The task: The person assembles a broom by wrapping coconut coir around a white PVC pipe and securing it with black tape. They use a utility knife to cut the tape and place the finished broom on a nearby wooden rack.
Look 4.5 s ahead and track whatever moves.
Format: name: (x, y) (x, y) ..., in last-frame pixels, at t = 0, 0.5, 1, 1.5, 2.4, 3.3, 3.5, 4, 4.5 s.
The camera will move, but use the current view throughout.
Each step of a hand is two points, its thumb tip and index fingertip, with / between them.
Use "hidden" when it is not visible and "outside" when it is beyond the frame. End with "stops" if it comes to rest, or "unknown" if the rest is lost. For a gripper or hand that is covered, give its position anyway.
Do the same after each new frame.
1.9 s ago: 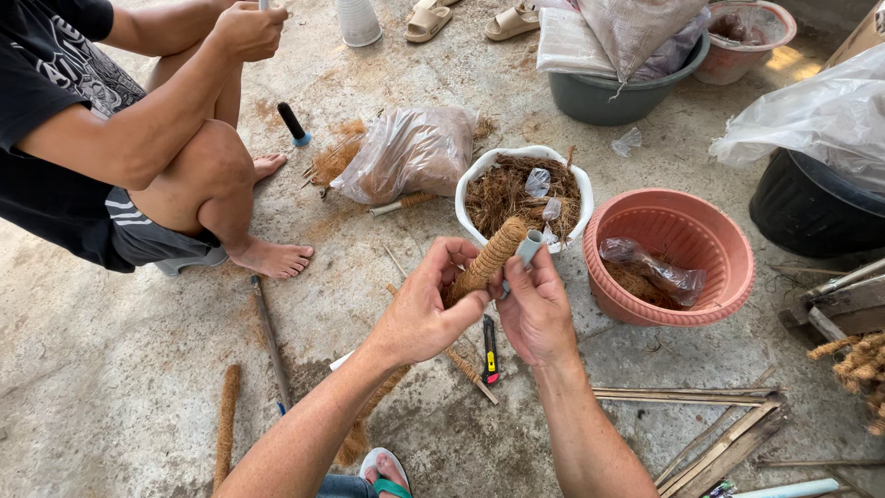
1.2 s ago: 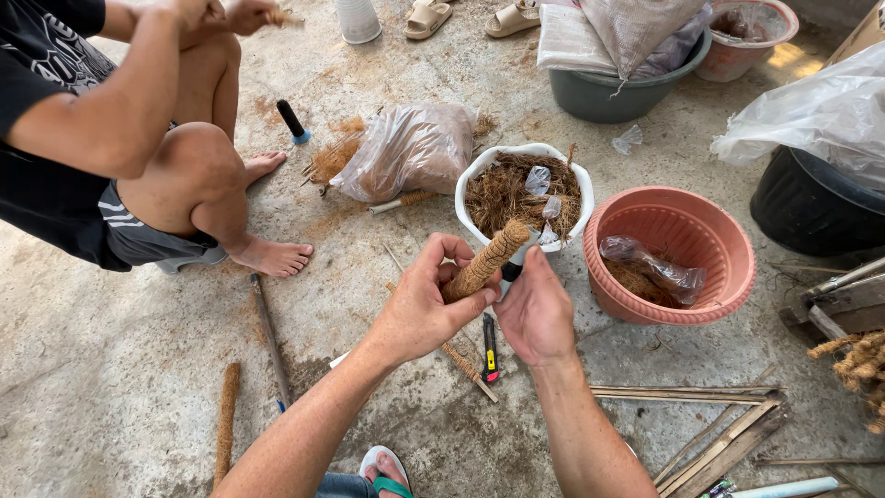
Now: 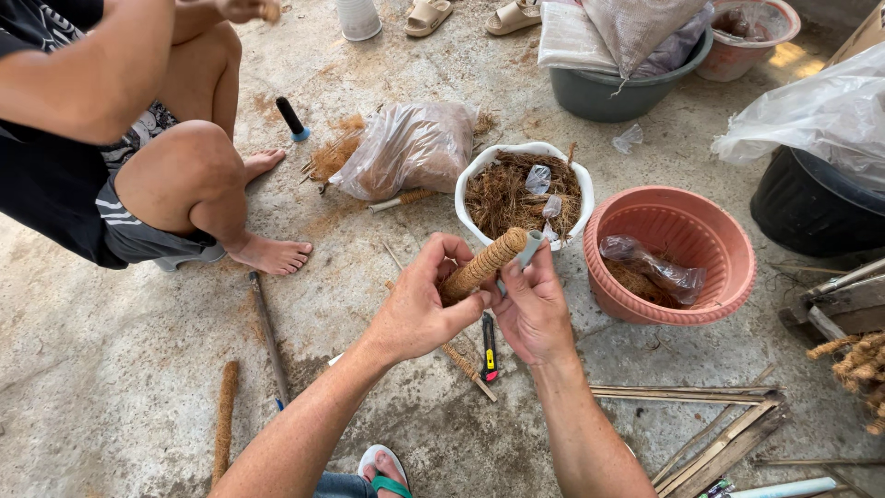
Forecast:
left hand: (477, 299)/(465, 263) (466, 284)/(474, 262) (469, 275)/(486, 253) (473, 281)/(480, 260) (465, 271)/(470, 253) (486, 286)/(475, 249) (482, 283)/(464, 260) stops
right hand: (514, 264)/(516, 237) (513, 266)/(514, 241) (519, 262)/(508, 245) (538, 251)/(510, 237) (530, 251)/(509, 245) (533, 251)/(508, 241) (515, 260)/(513, 240) (524, 253)/(510, 230) (534, 252)/(510, 239)

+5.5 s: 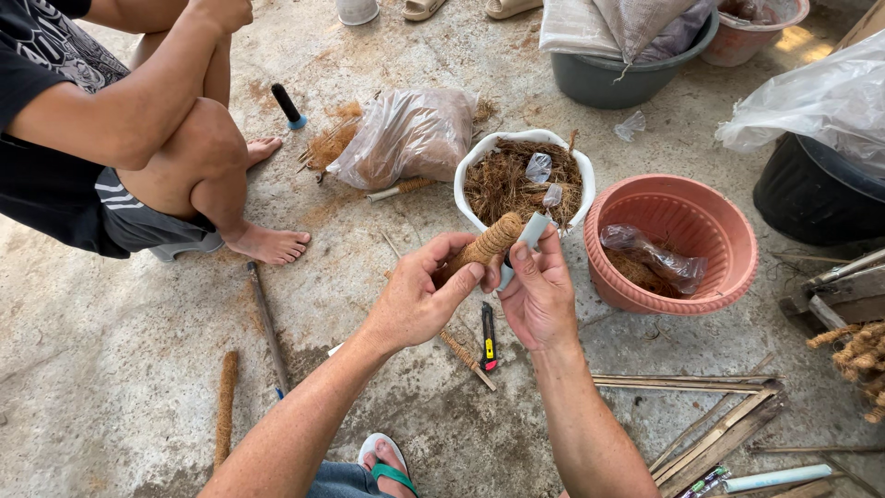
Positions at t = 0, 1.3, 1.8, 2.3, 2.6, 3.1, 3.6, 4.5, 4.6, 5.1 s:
left hand: (480, 269)/(484, 243) (484, 271)/(488, 244) (481, 270)/(479, 244) (486, 279)/(477, 252) (487, 284)/(478, 247) (490, 279)/(489, 251) (494, 283)/(472, 252) (479, 277)/(482, 248) (491, 287)/(477, 251) (489, 286)/(478, 251)
right hand: (523, 250)/(521, 226) (516, 250)/(522, 223) (536, 245)/(521, 225) (547, 237)/(517, 222) (528, 248)/(530, 222) (547, 239)/(527, 220) (524, 256)/(527, 218) (520, 248)/(517, 230) (521, 243)/(518, 224) (517, 257)/(525, 230)

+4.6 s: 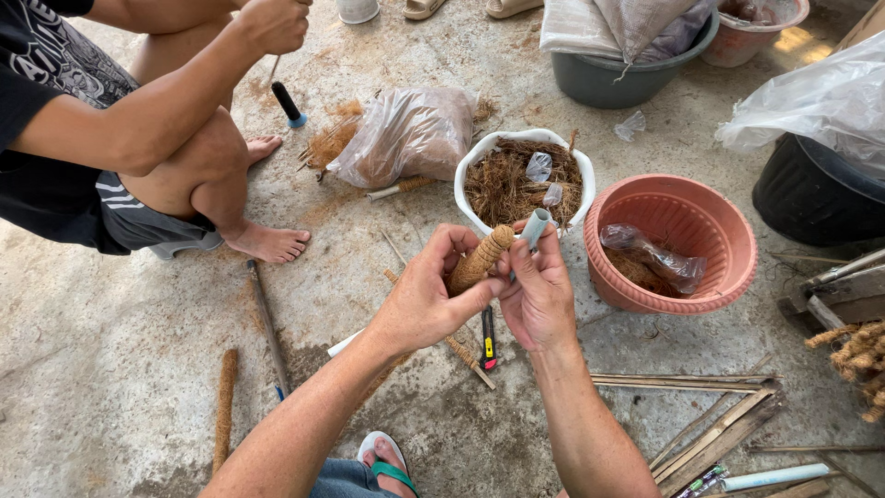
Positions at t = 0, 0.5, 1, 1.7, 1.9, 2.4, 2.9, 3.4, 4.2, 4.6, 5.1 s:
left hand: (493, 285)/(478, 250) (491, 285)/(480, 250) (494, 283)/(475, 246) (492, 276)/(480, 251) (487, 278)/(488, 251) (487, 277)/(488, 252) (488, 277)/(481, 250) (498, 282)/(484, 240) (480, 271)/(478, 244) (496, 287)/(478, 243) (488, 284)/(485, 245)
right hand: (523, 242)/(520, 223) (518, 256)/(527, 229) (521, 253)/(518, 229) (541, 242)/(522, 226) (532, 250)/(531, 227) (534, 249)/(531, 228) (533, 246)/(520, 224) (540, 240)/(517, 223) (525, 248)/(521, 226) (528, 242)/(521, 218) (518, 258)/(525, 232)

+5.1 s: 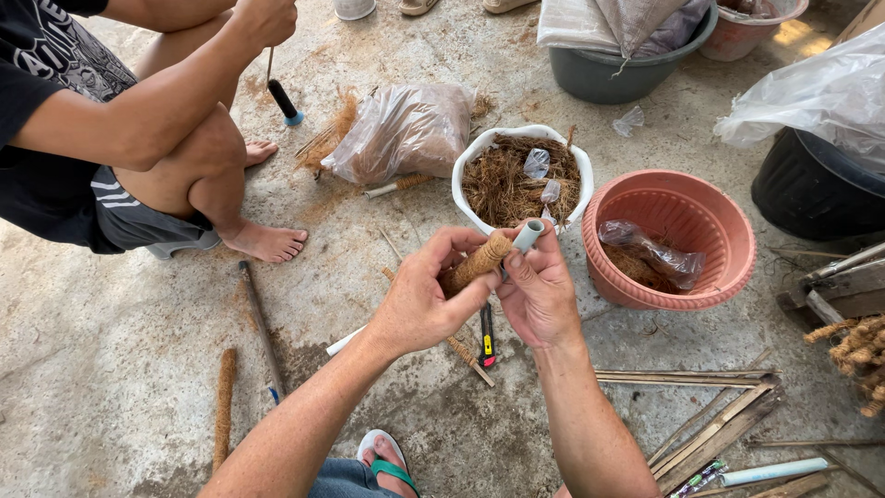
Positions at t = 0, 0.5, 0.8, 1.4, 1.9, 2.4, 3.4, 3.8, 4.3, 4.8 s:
coir-wrapped pole: (470, 267) (472, 264) (475, 267) (477, 269) (471, 266) (470, 267) (468, 265) (472, 267) (468, 269) (453, 257)
short PVC pipe with black band: (520, 246) (521, 244) (528, 240) (526, 242) (523, 242) (528, 240) (529, 241) (531, 237) (541, 234) (548, 228)
left hand: (487, 281)/(483, 241) (489, 275)/(489, 239) (491, 281)/(493, 242) (490, 285)/(491, 252) (483, 276)/(487, 248) (485, 281)/(484, 245) (481, 277)/(485, 250) (490, 281)/(483, 260) (492, 285)/(477, 243) (478, 270)/(463, 238)
right hand: (517, 255)/(524, 228) (534, 242)/(513, 224) (535, 245)/(524, 223) (529, 251)/(524, 229) (539, 240)/(516, 226) (549, 234)/(516, 218) (527, 248)/(527, 223) (547, 236)/(523, 218) (563, 229)/(522, 213) (554, 230)/(543, 215)

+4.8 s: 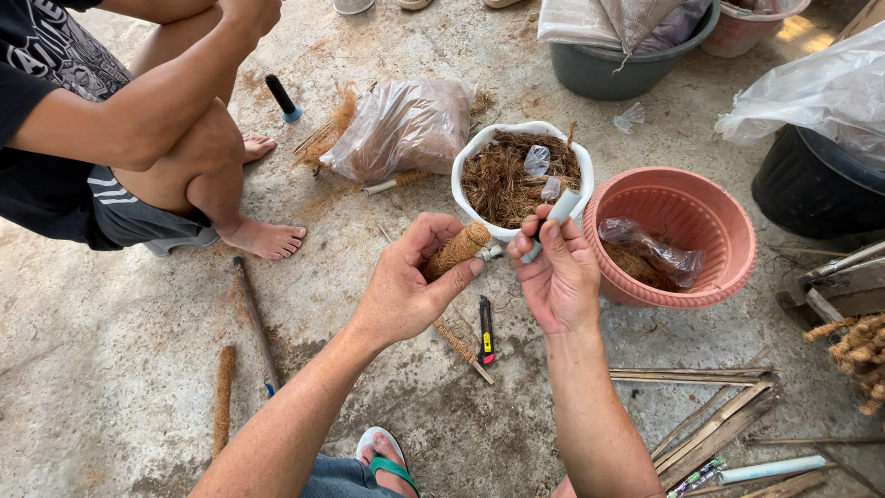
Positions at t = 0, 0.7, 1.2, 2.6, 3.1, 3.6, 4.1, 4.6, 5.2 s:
coir-wrapped pole: (452, 255) (291, 262) (103, 408) (256, 383) stops
short PVC pipe with black band: (549, 225) (581, 215) (527, 228) (404, 248) (435, 258) (447, 254) (483, 303) (471, 276) (486, 332)
left hand: (478, 267)/(463, 235) (320, 201)/(306, 171) (100, 211)/(110, 207) (382, 252)/(381, 212) (436, 272)/(436, 247) (444, 275)/(438, 262) (474, 317)/(473, 304) (467, 294)/(458, 283) (483, 344)/(485, 331)
right hand: (554, 227)/(543, 212) (587, 214)/(578, 203) (531, 224)/(521, 217) (404, 243)/(391, 256) (438, 261)/(426, 218) (464, 296)/(451, 300) (505, 289)/(494, 276) (490, 312)/(492, 306) (514, 337)/(527, 327)

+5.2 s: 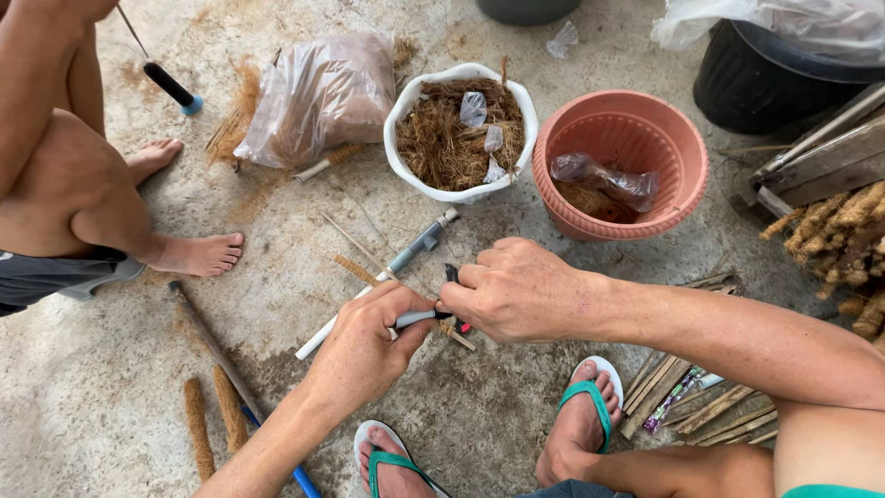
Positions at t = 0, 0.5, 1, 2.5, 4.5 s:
short PVC pipe with black band: (434, 314) (457, 285) (463, 235) (499, 317) (502, 292)
left hand: (433, 328)/(433, 314) (433, 302)/(432, 286) (398, 255)/(380, 222) (504, 325)/(500, 324) (498, 284)/(482, 270)
right hand: (464, 313)/(475, 300) (453, 265)/(451, 293) (472, 228)/(470, 231) (513, 310)/(516, 310) outside

